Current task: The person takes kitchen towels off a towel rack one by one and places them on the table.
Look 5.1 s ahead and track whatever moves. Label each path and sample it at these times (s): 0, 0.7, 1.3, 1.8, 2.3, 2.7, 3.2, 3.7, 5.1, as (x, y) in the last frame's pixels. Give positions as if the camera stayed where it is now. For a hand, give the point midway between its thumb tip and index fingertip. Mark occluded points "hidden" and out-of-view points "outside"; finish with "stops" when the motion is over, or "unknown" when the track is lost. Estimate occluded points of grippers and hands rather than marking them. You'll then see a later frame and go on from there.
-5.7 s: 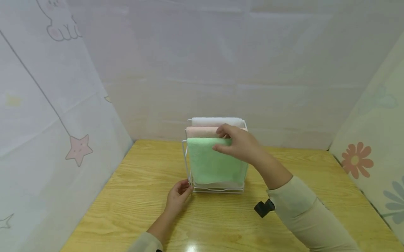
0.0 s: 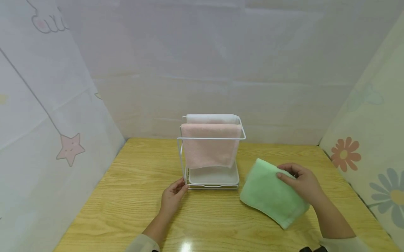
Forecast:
green towel: (274, 193) (279, 191) (282, 195) (282, 195) (282, 195) (283, 195) (281, 190) (285, 185) (297, 179)
right hand: (272, 171) (282, 168) (288, 176) (289, 178) (278, 181) (265, 184) (264, 185) (270, 187) (261, 190)

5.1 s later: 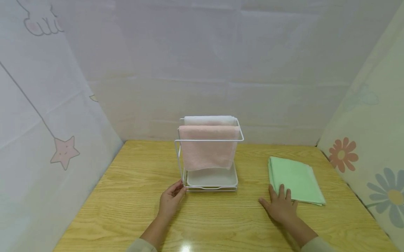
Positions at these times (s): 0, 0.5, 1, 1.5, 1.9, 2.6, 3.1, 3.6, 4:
green towel: (295, 181) (298, 171) (303, 166) (307, 165) stops
right hand: (260, 191) (270, 186) (278, 181) unknown

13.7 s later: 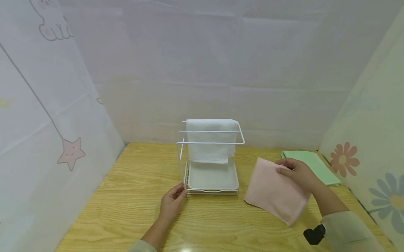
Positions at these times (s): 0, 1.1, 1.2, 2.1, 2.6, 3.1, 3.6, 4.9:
pink towel: (277, 190) (271, 198) (272, 198) (272, 198) (273, 198) (271, 192) (273, 187) (269, 180)
right hand: (271, 167) (271, 177) (273, 177) (273, 178) (260, 188) (257, 188) (257, 187) (245, 192)

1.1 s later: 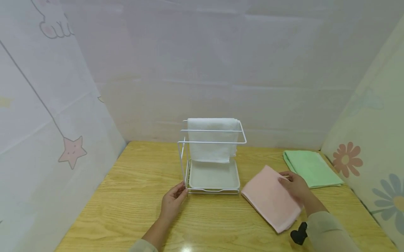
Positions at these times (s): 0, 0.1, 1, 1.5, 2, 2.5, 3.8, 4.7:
pink towel: (273, 198) (273, 197) (274, 198) (275, 198) (273, 192) (274, 187) (271, 180) (268, 166)
right hand: (273, 176) (275, 177) (275, 177) (261, 188) (258, 187) (258, 186) (246, 192) (247, 177)

